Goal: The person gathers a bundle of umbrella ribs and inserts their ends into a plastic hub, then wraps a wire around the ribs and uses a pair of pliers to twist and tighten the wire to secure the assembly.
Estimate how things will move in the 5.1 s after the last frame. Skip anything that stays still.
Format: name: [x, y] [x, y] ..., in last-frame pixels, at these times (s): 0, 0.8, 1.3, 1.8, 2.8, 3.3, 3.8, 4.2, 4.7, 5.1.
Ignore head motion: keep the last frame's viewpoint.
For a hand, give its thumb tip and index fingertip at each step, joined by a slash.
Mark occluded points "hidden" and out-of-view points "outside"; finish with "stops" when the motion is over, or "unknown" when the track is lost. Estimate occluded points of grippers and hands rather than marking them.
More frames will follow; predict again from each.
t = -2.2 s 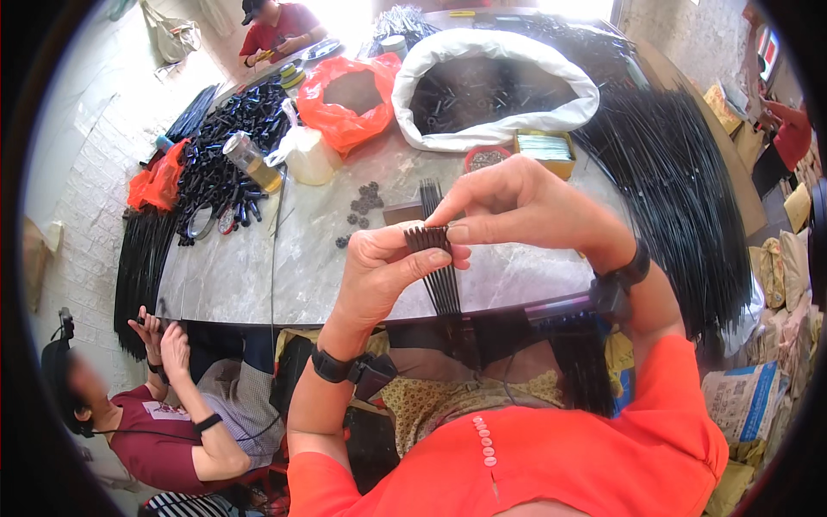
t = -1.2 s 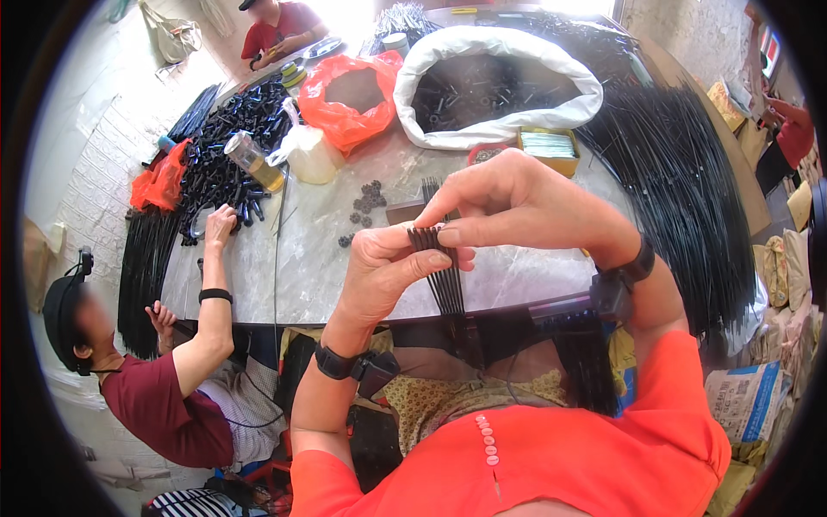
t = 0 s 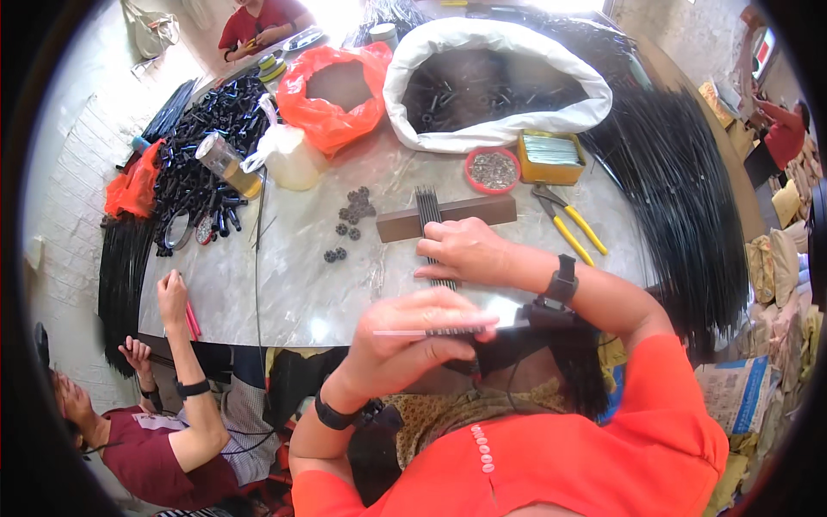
thin silver wire: [420, 332] [404, 414] [406, 406] [420, 417] [413, 432] [409, 434] [406, 435] [404, 433] [396, 432] [390, 431]
left hand: [474, 352]/[484, 312] [450, 351]/[458, 343] stops
right hand: [422, 277]/[435, 254] [433, 275]/[436, 255] [553, 147]/[557, 146] [497, 169]/[496, 165] [469, 198]/[465, 198] stops

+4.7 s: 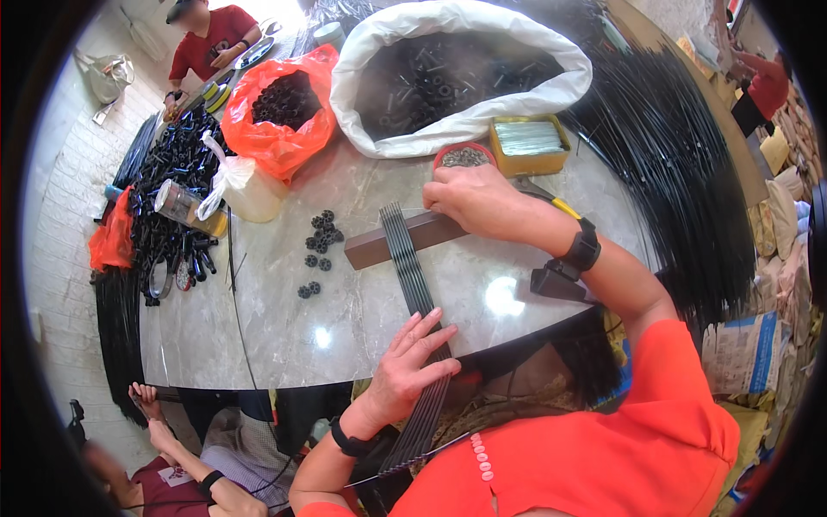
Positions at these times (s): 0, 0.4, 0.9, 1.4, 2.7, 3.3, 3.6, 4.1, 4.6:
thin silver wire: [402, 464] [395, 464] [387, 464] [384, 458] [374, 442] [372, 442] [366, 442] hidden hidden

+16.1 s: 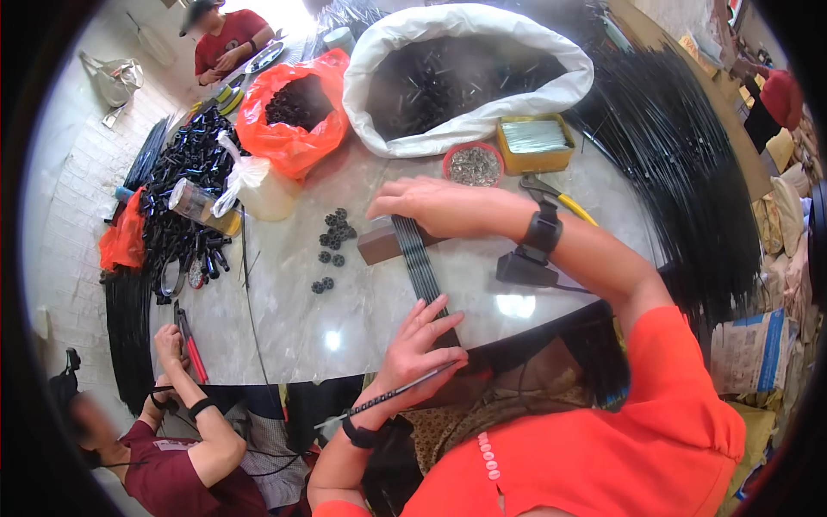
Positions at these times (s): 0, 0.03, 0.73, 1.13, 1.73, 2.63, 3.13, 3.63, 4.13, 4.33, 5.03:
bundle of black umbrella ribs: [430, 300] [429, 301] [340, 423] [455, 403] [663, 374] [484, 315] [500, 378] [487, 365] [506, 419] [501, 414] [509, 429]
thin silver wire: [372, 402] [370, 399] [307, 453] [252, 493] hidden hidden hidden hidden hidden hidden hidden
left hand: [458, 363]/[462, 354] [458, 363]/[462, 354] [327, 474]/[309, 455] [414, 423]/[414, 399] [653, 403]/[655, 357] [499, 392]/[518, 376] [476, 397]/[517, 385] [494, 372]/[513, 377] [521, 446]/[525, 423] [512, 432]/[517, 425] [514, 446]/[520, 423]
right hand: [413, 217]/[381, 212] [411, 221]/[379, 216] [523, 368]/[479, 370] [596, 369]/[603, 336] [692, 366]/[690, 361] [495, 441]/[451, 449] [525, 376]/[481, 348] [509, 364]/[497, 368] [479, 355]/[464, 360] [477, 358]/[461, 363] [478, 372]/[461, 380]

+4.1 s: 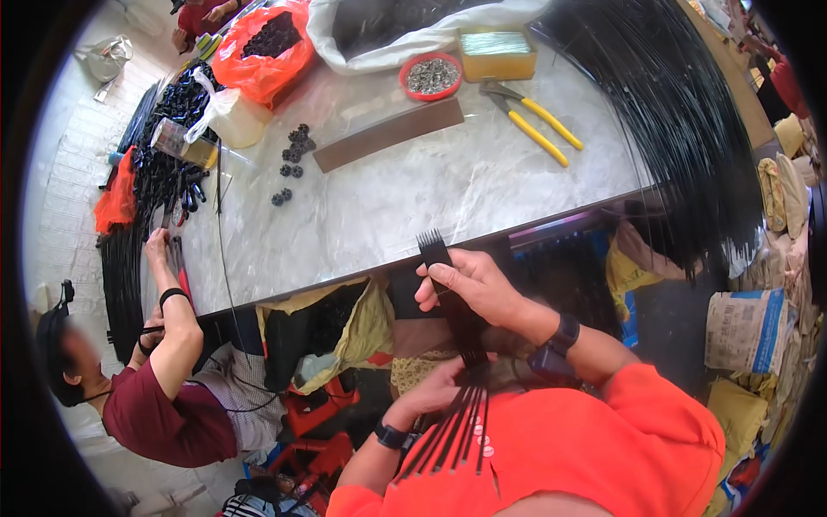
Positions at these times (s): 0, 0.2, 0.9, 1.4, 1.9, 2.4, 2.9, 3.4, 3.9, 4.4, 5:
bundle of black umbrella ribs: [469, 349] [466, 345] [473, 362] [475, 369] [478, 369] [476, 368] [476, 369] stops
thin silver wire: hidden hidden [426, 255] [427, 255] [433, 253] stops
left hand: [488, 386]/[496, 360] [482, 371]/[489, 364] [483, 387]/[491, 361] [382, 266]/[395, 261] [393, 266]/[406, 265] [400, 268]/[411, 268] [404, 269]/[409, 257] [412, 280]/[411, 258] [417, 280]/[418, 273] [418, 280]/[420, 277] [400, 267]/[405, 264]
right hand: [435, 268]/[422, 276] [432, 270]/[417, 278] [433, 287]/[417, 297] [426, 289]/[413, 301] [432, 288]/[416, 298] [431, 295]/[414, 304] [432, 289]/[414, 301] [435, 302]/[418, 308] stops

